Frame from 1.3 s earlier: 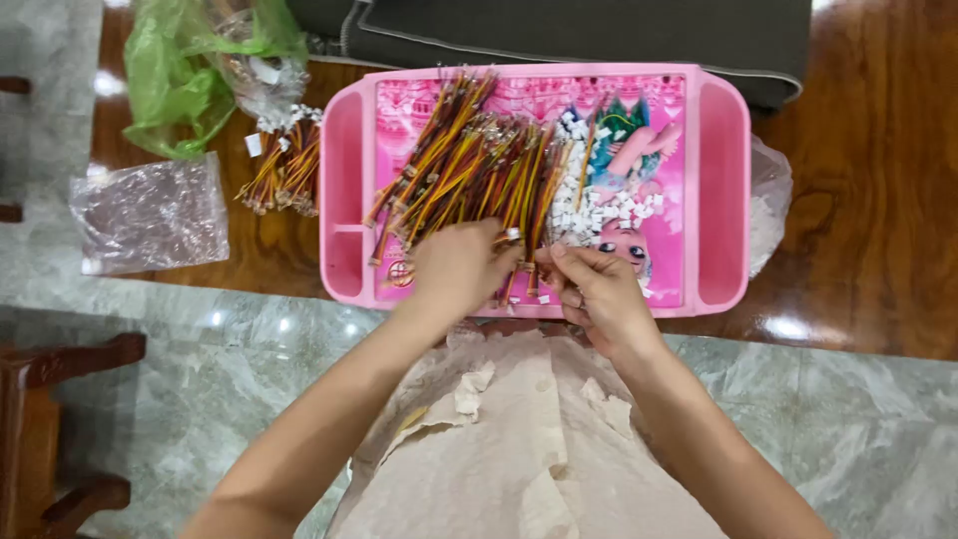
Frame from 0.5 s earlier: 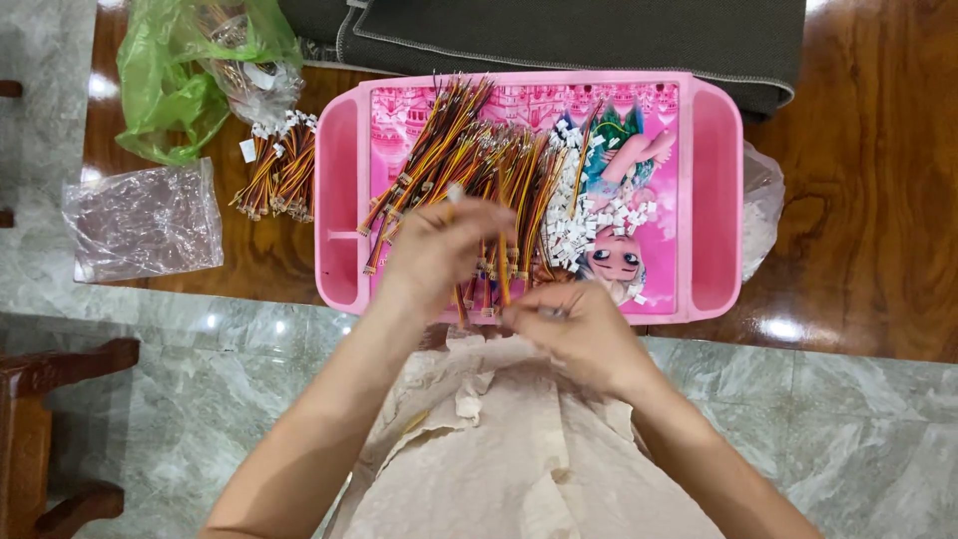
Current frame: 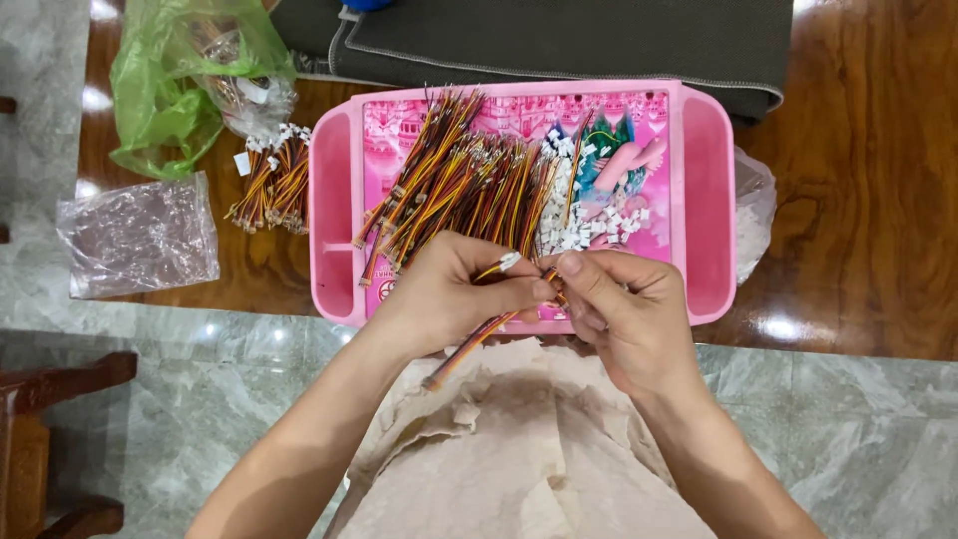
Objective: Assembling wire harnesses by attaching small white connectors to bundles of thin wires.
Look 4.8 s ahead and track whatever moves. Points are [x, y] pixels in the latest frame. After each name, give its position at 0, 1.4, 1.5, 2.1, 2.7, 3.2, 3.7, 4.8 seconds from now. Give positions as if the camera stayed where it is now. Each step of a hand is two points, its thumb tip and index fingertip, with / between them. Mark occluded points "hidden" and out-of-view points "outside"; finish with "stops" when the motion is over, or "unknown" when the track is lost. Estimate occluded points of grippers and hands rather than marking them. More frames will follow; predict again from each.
bunch of wires with white connectors: [491, 271] [482, 254] [482, 251] [498, 244] [499, 247] [494, 250] [446, 214] [447, 213]
handful of small white connectors: hidden hidden hidden [605, 272] [589, 270] [579, 269] hidden [558, 316]
red, yellow and black wire lead: [486, 329] [470, 309] [470, 306] [531, 272] [522, 267] [515, 265] hidden hidden
left hand: [546, 293]/[548, 297] [531, 293]/[530, 296] [528, 289]/[527, 295] [519, 279]/[518, 281] [505, 266]/[515, 275] [504, 267]/[517, 267] [456, 229]/[444, 222] [516, 216]/[521, 220]
right hand: [568, 253]/[554, 258] [551, 276]/[542, 253] [560, 274]/[548, 252] [550, 274]/[549, 253] [536, 272]/[535, 257] [530, 269]/[529, 255] [536, 238]/[519, 248] [502, 314]/[500, 319]

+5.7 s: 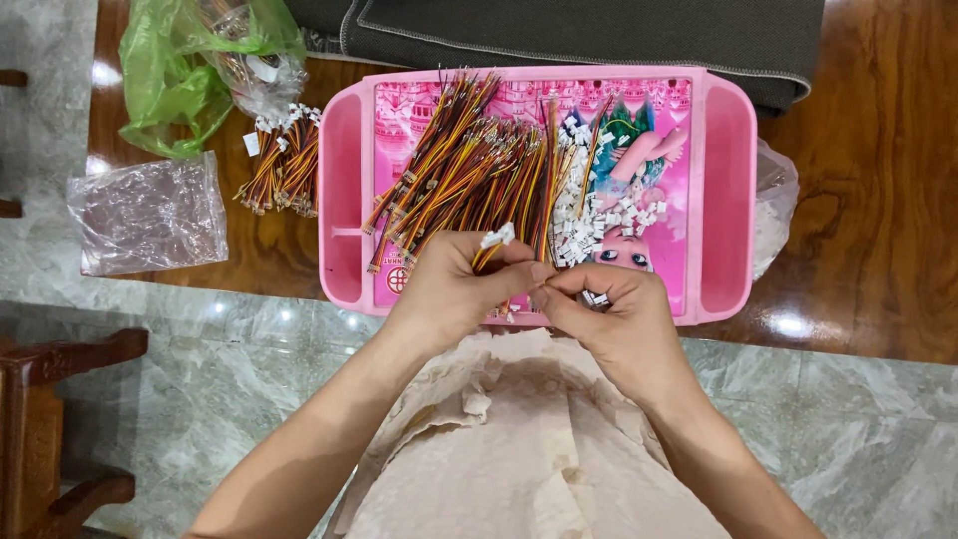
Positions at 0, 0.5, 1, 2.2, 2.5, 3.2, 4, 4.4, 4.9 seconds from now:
bunch of wires with white connectors: [486, 253] [447, 166] [514, 242] [506, 215] [512, 228] [528, 252] [528, 244] [483, 233] [503, 228]
handful of small white connectors: [594, 298] [581, 328] [662, 265] [641, 272] [638, 254] [638, 278] [619, 277] [607, 276] [595, 275]
red, yellow and black wire lead: [549, 217] [524, 238] [513, 311] [501, 274] [505, 281] [558, 268] [555, 265] hidden hidden
left hand: [545, 271]/[542, 270] [519, 172]/[530, 168] [577, 267]/[586, 274] [561, 258]/[554, 268] [549, 279]/[549, 289] [550, 284]/[544, 281] [535, 267]/[540, 274] [506, 263]/[489, 253] [510, 248]/[491, 234]
right hand: [538, 291]/[535, 292] [526, 329]/[522, 330] [594, 233]/[586, 232] [593, 259]/[581, 234] [589, 270]/[578, 245] [580, 279]/[576, 257] [562, 266]/[558, 246] [626, 205]/[594, 225] [550, 260]/[539, 267]

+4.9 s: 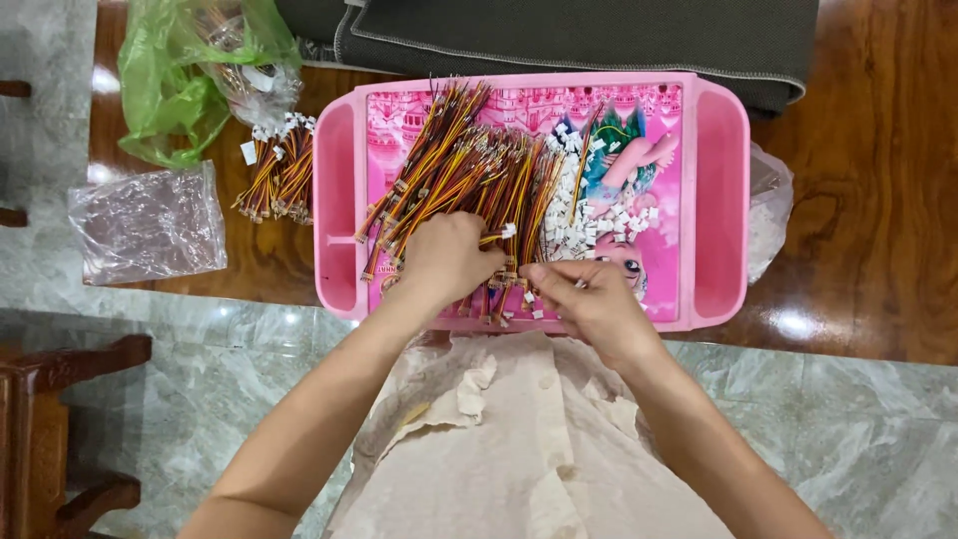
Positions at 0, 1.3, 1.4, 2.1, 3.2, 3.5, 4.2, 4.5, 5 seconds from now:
bunch of wires with white connectors: [491, 238] [499, 243] [497, 246] [490, 289] [476, 290] [469, 284] [498, 278] [518, 268] [519, 249]
handful of small white connectors: [581, 284] [651, 266] [644, 272] [611, 327] [601, 306] [610, 330] [627, 320] [638, 308] [618, 284]
red, yellow and black wire lead: [522, 247] [488, 325] [487, 324] [540, 306] [531, 306] [460, 340] [489, 330] [554, 304] [547, 273]
left hand: [498, 257]/[480, 243] [562, 265]/[570, 262] [553, 269]/[558, 267] [539, 319]/[538, 323] [522, 325]/[527, 321] [497, 330]/[506, 332] [518, 331]/[522, 330] [540, 312]/[532, 308] [526, 278]/[528, 278]
right hand: [535, 271]/[526, 277] [586, 229]/[571, 231] [584, 233]/[563, 235] [589, 298]/[577, 281] [544, 300]/[534, 278] [553, 311]/[537, 287] [565, 322]/[560, 298] [581, 310]/[575, 287] [566, 281]/[565, 264]

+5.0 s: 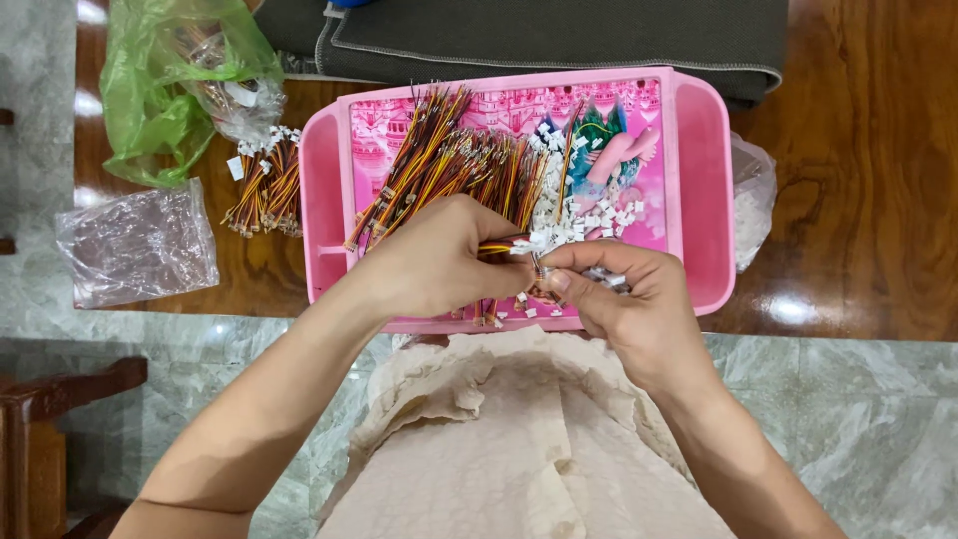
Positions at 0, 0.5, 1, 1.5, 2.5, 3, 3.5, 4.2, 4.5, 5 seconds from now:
bunch of wires with white connectors: [504, 247] [494, 240] [495, 246] [503, 198] [495, 200] [469, 181] [425, 141] [503, 236] [494, 236] [487, 238]
handful of small white connectors: [605, 277] [585, 261] [585, 269] [679, 255] [598, 283] hidden hidden hidden hidden [607, 283]
red, yellow and black wire lead: [534, 269] [517, 256] hidden hidden hidden hidden hidden hidden hidden hidden
red, yellow and black wire lead: hidden hidden hidden hidden [548, 151] [530, 143] [512, 188] [520, 302] [494, 308] [487, 300]
left hand: [513, 276]/[515, 276] [501, 254]/[513, 257] [503, 264]/[510, 260] [520, 216]/[519, 207] [550, 229]/[544, 222] [544, 188]/[544, 186] [502, 140]/[506, 141] [570, 268]/[568, 271] [565, 260]/[565, 254] [547, 264]/[550, 253]
right hand: [553, 277]/[552, 260] [531, 257]/[528, 243] [535, 264]/[532, 251] [695, 190]/[648, 208] [570, 246]/[556, 249] [547, 260]/[531, 266] [533, 286]/[535, 318] [596, 235]/[573, 229] [584, 221]/[575, 221] [588, 228]/[566, 223]

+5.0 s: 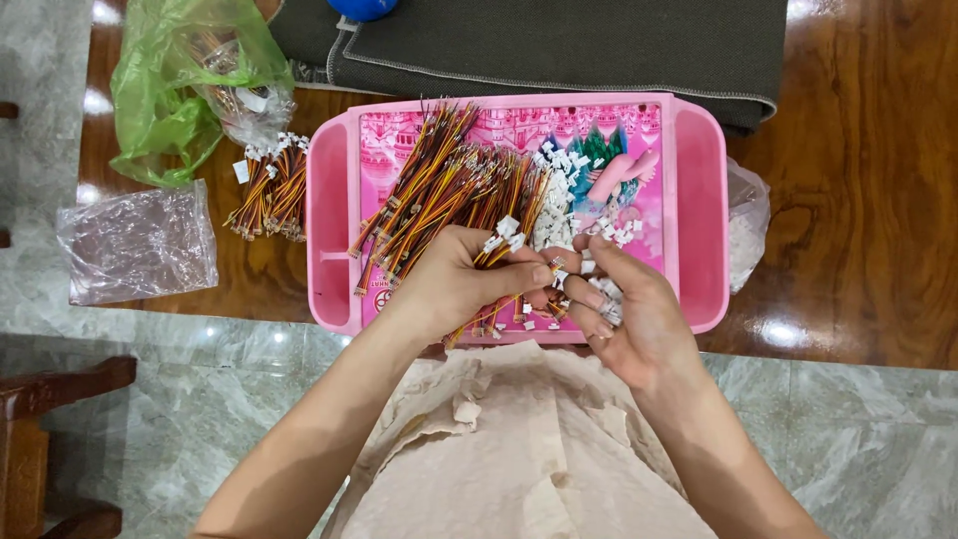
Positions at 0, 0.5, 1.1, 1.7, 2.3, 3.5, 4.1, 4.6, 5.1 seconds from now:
bunch of wires with white connectors: [494, 252] [493, 258] [495, 265] [500, 266] [504, 268] [517, 290] [537, 251] [521, 265] [488, 220]
handful of small white connectors: [608, 299] [598, 302] [604, 322] [621, 316] [615, 288] hidden hidden hidden [611, 308]
red, yellow and black wire lead: [491, 311] [494, 312] [549, 288] [483, 318] [548, 286] hidden hidden hidden hidden
left hand: [551, 278]/[554, 268] [556, 294]/[549, 283] [547, 300]/[541, 301] [530, 309]/[523, 312] [533, 297]/[525, 310] [529, 296]/[541, 285] [531, 259]/[557, 232] [582, 278]/[559, 279] [560, 220]/[558, 227]
right hand: [591, 246]/[569, 240] [563, 248]/[542, 243] [562, 282]/[546, 264] [569, 300]/[560, 281] [565, 280]/[563, 264] [590, 257]/[584, 282] [590, 302]/[581, 299] [573, 284]/[567, 275] [563, 294]/[560, 279]

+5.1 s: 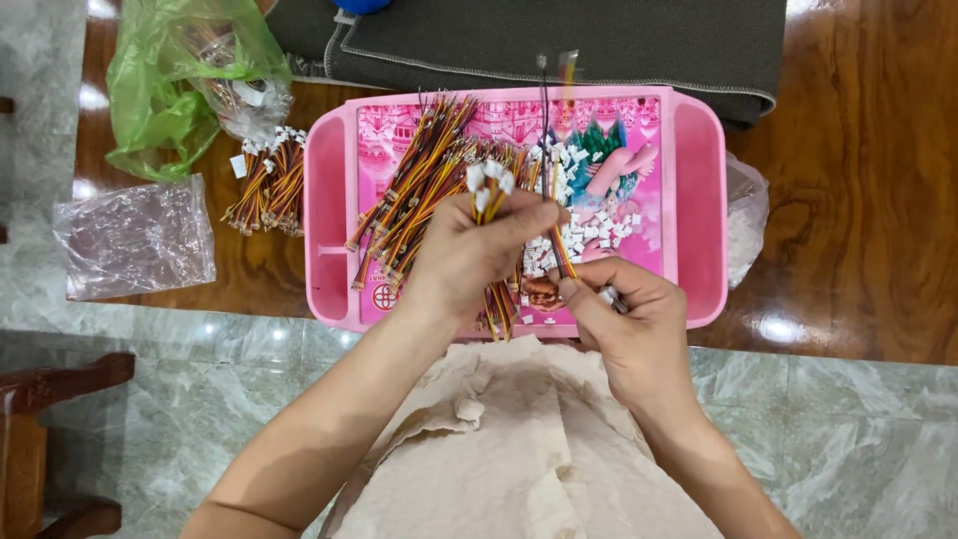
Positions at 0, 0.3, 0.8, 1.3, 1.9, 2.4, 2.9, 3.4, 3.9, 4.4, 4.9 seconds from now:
bunch of wires with white connectors: [486, 210] [444, 159] [524, 254] [527, 250] [498, 245] [494, 246] [501, 247] [506, 250] [512, 249] [511, 255] [518, 254]
handful of small white connectors: [611, 298] [592, 322] hidden hidden [616, 295] [607, 303] [624, 299] [633, 314] [642, 316] [633, 296] [632, 292]
red, yellow and black wire lead: [554, 180] [525, 209] [534, 313] [482, 343] [441, 346] [443, 343] [470, 314] [455, 316] stops
left hand: [559, 209]/[557, 217] [518, 137]/[529, 140] [583, 277]/[581, 277] [574, 287]/[563, 307] [548, 271]/[544, 282] [543, 275]/[541, 281] [549, 297]/[547, 294] [538, 309]/[527, 315] [546, 311]/[535, 306] [538, 316]/[536, 312] [549, 317]/[541, 314]
right hand: [562, 284]/[559, 270] [542, 316]/[539, 304] [609, 237]/[588, 242] [600, 234]/[588, 235] [607, 236]/[582, 245] [597, 250]/[578, 251] [586, 287]/[569, 251] [585, 296]/[569, 269] [588, 295]/[576, 270] [583, 300]/[572, 276] [582, 305]/[573, 282]

